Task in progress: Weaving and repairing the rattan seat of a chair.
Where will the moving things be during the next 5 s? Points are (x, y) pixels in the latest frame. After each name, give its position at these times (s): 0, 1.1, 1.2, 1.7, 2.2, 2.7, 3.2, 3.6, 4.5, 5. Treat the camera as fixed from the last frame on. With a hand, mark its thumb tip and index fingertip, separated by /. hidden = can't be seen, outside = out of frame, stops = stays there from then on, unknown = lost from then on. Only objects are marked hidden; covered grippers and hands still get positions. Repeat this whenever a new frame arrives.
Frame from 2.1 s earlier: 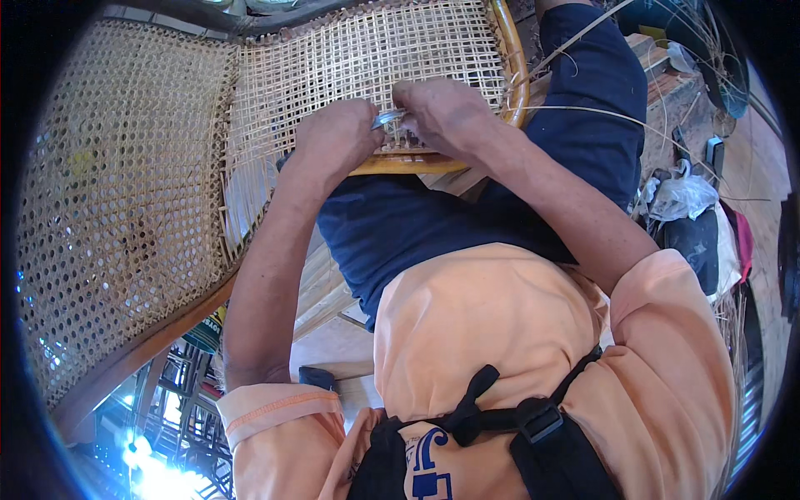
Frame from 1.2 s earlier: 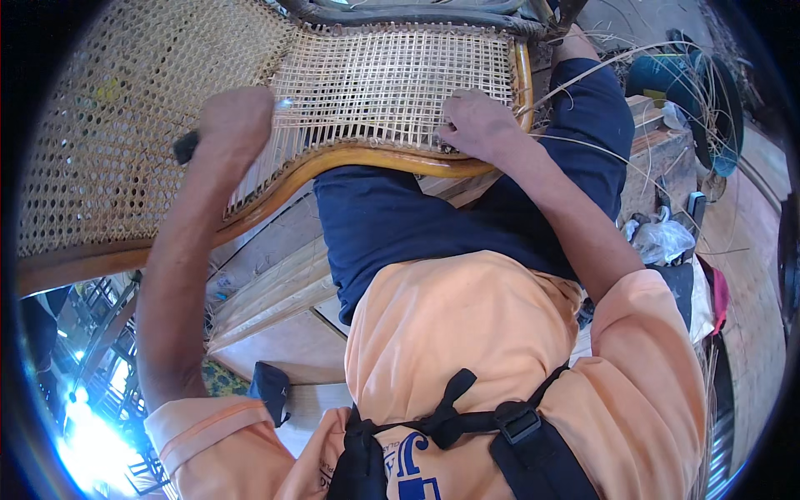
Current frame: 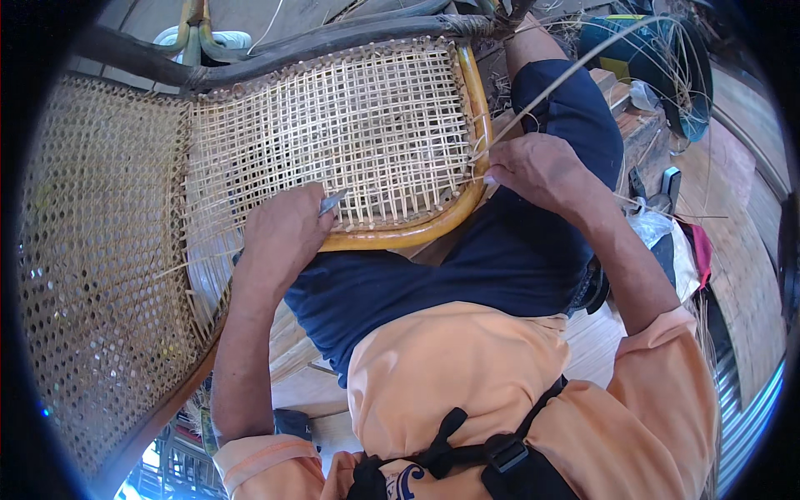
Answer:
small knife with dark handle: (306, 217) (360, 254) (405, 229) (426, 222) (441, 232) (438, 229) (458, 229) (456, 228) (456, 223) (459, 216)
thin rattan weaving strand: (319, 219) (299, 201) (299, 201) (305, 216) (306, 219) (310, 223) (316, 222) stops
left hand: (332, 213)/(311, 210) (338, 216)/(365, 221) (337, 204)/(340, 198) (368, 202)/(370, 192) (374, 201)/(370, 190) (382, 201)/(377, 196) (396, 197)/(383, 194) (397, 196)/(388, 193) (396, 193)/(398, 186) (403, 190)/(402, 186)
right hand: (495, 170)/(506, 168) (387, 286)/(389, 251) (415, 266)/(419, 233) (438, 249)/(444, 216) (455, 260)/(449, 221) (449, 257)/(445, 214) (472, 258)/(470, 218) (467, 253)/(467, 217) (467, 246)/(467, 209) (472, 238)/(469, 204)

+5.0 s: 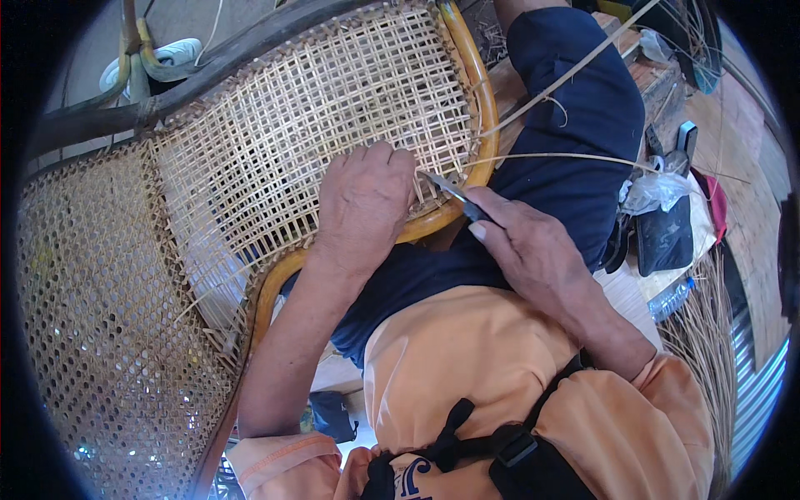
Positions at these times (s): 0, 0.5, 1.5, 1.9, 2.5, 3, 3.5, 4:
small knife with dark handle: (469, 205) (494, 196) (494, 193) (499, 197) (416, 227) (415, 220) (413, 222) (408, 223)
thin rattan weaving strand: (319, 231) (325, 220) (325, 220) (325, 220) (281, 247) (288, 254) stops
left hand: (402, 179)/(400, 176) (430, 228)/(425, 202) (460, 223)/(428, 174) (454, 214)/(426, 172) (318, 218)/(307, 206) (347, 203)/(326, 210) (344, 202)/(327, 212) (340, 204)/(322, 218)
right hand: (485, 229)/(478, 189) (513, 222)/(504, 188) (516, 216)/(507, 180) (513, 219)/(508, 181) (429, 246)/(431, 220) (429, 241)/(426, 208) (427, 243)/(425, 209) (418, 243)/(419, 212)

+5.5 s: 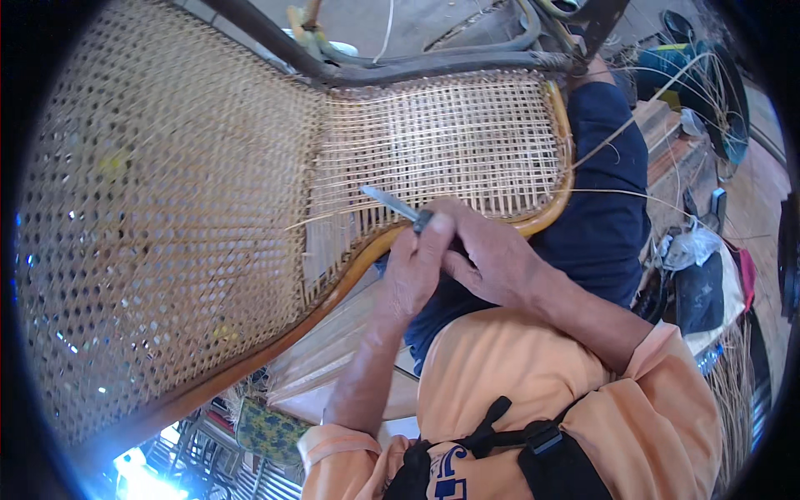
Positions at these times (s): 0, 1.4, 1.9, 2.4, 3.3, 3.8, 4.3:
small knife with dark handle: (418, 219) hidden (380, 187) (406, 194) (423, 202) stops
thin rattan weaving strand: (406, 203) (475, 107) (446, 168) (465, 180) (468, 189) stops
left hand: (448, 221)/(452, 221) (432, 192)/(437, 202) (400, 169)/(404, 181) (435, 193)/(423, 193) (442, 202)/(427, 203) (440, 202)/(425, 201) (441, 198)/(421, 198)
right hand: (444, 248)/(437, 215) (484, 123)/(468, 129) (454, 170)/(457, 167) (466, 180)/(470, 175) stops

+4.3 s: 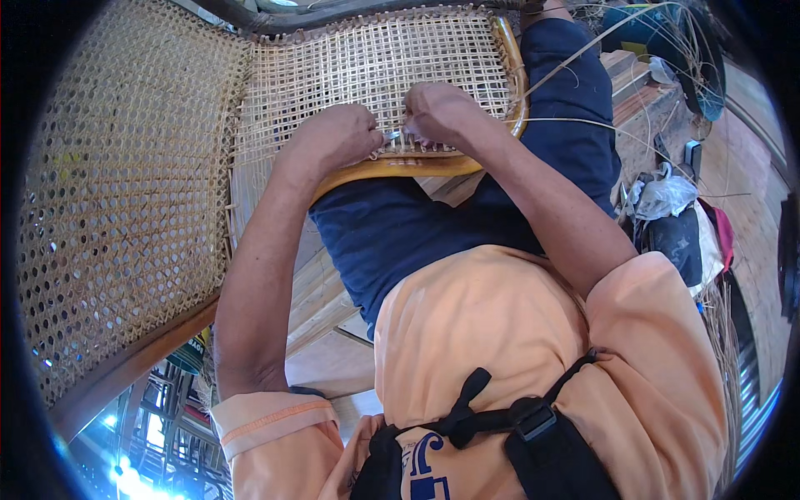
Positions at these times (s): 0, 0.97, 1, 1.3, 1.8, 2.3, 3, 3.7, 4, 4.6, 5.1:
small knife with dark handle: (360, 142) (357, 146) (358, 146) (358, 145) (359, 144) (357, 143) (333, 143) (337, 145) (336, 145) (335, 143) (325, 146)

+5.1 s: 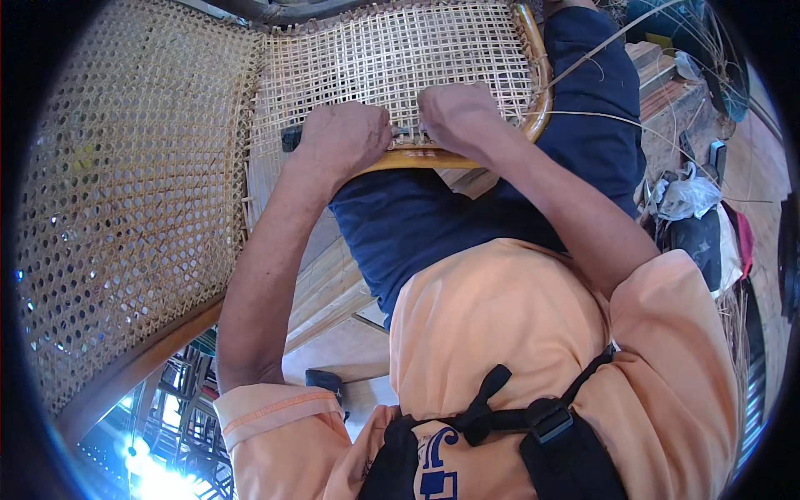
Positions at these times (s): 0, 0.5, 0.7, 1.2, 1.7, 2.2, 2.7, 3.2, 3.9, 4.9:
small knife with dark handle: (344, 135) (354, 122) (368, 124) (375, 117) (305, 117) (324, 124) (313, 146) (336, 134) (356, 131) (278, 111)
thin rattan weaving strand: (420, 124) (409, 107) hidden hidden hidden hidden (396, 103) (401, 118) (404, 118) (360, 114)
left hand: (386, 127)/(370, 132) (373, 127)/(362, 123) (382, 129)/(368, 123) (388, 123)/(379, 116) (310, 127)/(305, 118) (337, 118)/(334, 117) (346, 127)/(342, 125) (368, 126)/(358, 128) (380, 127)/(367, 131) (328, 117)/(311, 106)
right hand: (426, 117)/(436, 114) (419, 111)/(423, 112) (415, 116)/(416, 112) (414, 110)/(415, 108) (368, 102)/(366, 90) (369, 104)/(364, 94) (399, 98)/(397, 97) (414, 113)/(418, 113) (415, 109)/(418, 109) (405, 112)/(404, 103)

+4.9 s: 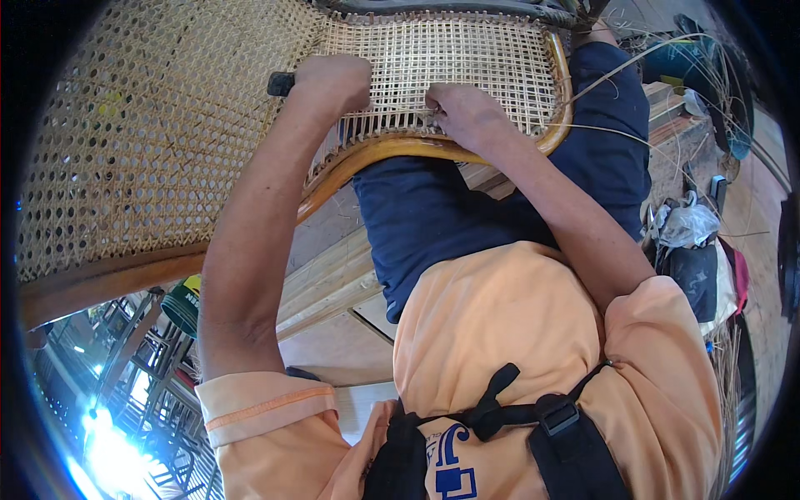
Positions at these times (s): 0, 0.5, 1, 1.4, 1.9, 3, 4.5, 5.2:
small knife with dark handle: (322, 85) (350, 103) (369, 115) (383, 119) (376, 119) (358, 113) (358, 123) (353, 117)
thin rattan weaving strand: (398, 105) (399, 103) (432, 114) (431, 114) (437, 116) (429, 118) (426, 122) (425, 124)
left hand: (368, 101)/(353, 88) (367, 102)/(348, 100) (400, 115)/(389, 113) (401, 119)/(389, 121) (403, 118)/(392, 119) (389, 107)/(380, 108) (389, 120)/(381, 122) (392, 120)/(382, 120)
right hand: (439, 111)/(438, 103) (412, 92)/(419, 93) (437, 108)/(447, 111) (445, 103)/(441, 103) (444, 107)/(445, 106) (434, 111)/(437, 108) (432, 115)/(435, 115) (430, 108)/(436, 108)

